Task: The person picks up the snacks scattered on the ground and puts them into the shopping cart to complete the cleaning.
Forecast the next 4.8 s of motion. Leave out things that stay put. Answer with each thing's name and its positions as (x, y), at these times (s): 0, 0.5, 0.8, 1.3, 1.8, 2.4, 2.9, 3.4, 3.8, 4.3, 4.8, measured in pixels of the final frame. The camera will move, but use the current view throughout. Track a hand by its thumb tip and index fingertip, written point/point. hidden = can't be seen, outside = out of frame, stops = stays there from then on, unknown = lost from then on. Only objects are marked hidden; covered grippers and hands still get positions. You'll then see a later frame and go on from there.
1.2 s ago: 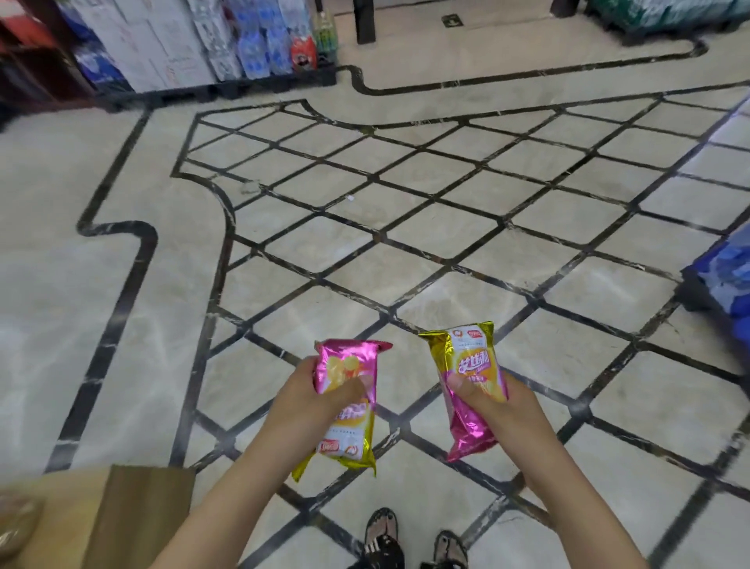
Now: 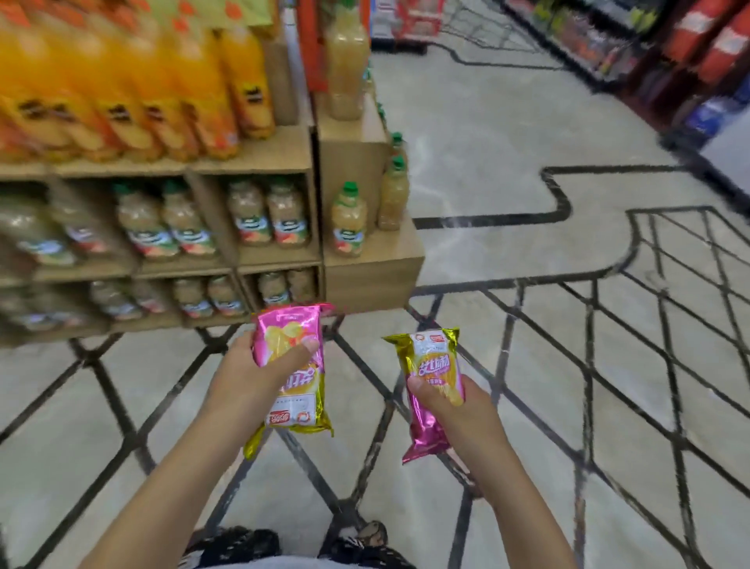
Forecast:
pink and gold snack packet: (292, 375) outside outside outside outside outside outside outside outside outside outside
pink and gold snack packet: (431, 389) (58, 392) outside outside outside outside outside outside outside outside hidden
left hand: (328, 342)/(301, 337) outside outside outside outside outside outside outside outside outside outside
right hand: (410, 378)/(417, 384) (6, 396)/(62, 399) outside outside outside outside outside outside outside outside outside

